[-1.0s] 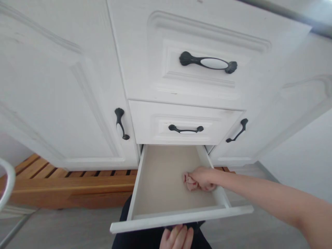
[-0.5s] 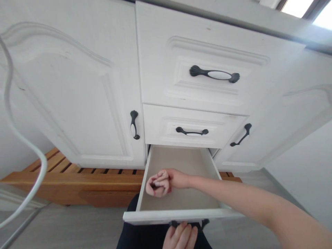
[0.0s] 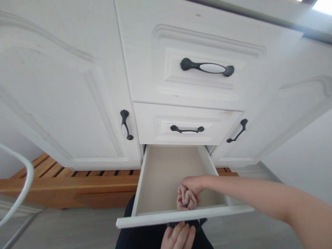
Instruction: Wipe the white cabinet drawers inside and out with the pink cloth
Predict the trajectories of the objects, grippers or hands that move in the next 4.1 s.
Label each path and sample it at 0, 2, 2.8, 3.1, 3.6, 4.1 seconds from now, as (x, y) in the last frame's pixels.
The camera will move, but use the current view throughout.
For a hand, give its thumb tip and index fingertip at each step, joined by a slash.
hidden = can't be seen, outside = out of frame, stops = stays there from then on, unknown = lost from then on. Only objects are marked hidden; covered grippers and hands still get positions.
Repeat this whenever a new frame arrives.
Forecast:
pink cloth: (187, 199) (242, 214) (217, 165) (192, 151) (150, 149) (145, 152)
white drawer with black handle: (176, 190) (175, 188) (178, 162) (179, 158) stops
left hand: (187, 233)/(193, 228) (189, 231)/(193, 228) (173, 183)/(183, 168) (166, 216)/(171, 194) (163, 217)/(161, 205) (161, 215)/(162, 206)
right hand: (175, 201)/(179, 199) (252, 229)/(241, 223) (218, 170)/(219, 163) (188, 159)/(192, 148) (149, 155)/(143, 149) (143, 159)/(140, 157)

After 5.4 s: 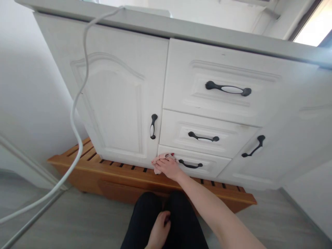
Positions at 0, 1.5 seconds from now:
right hand: (159, 166)/(155, 165) (166, 163)/(162, 158)

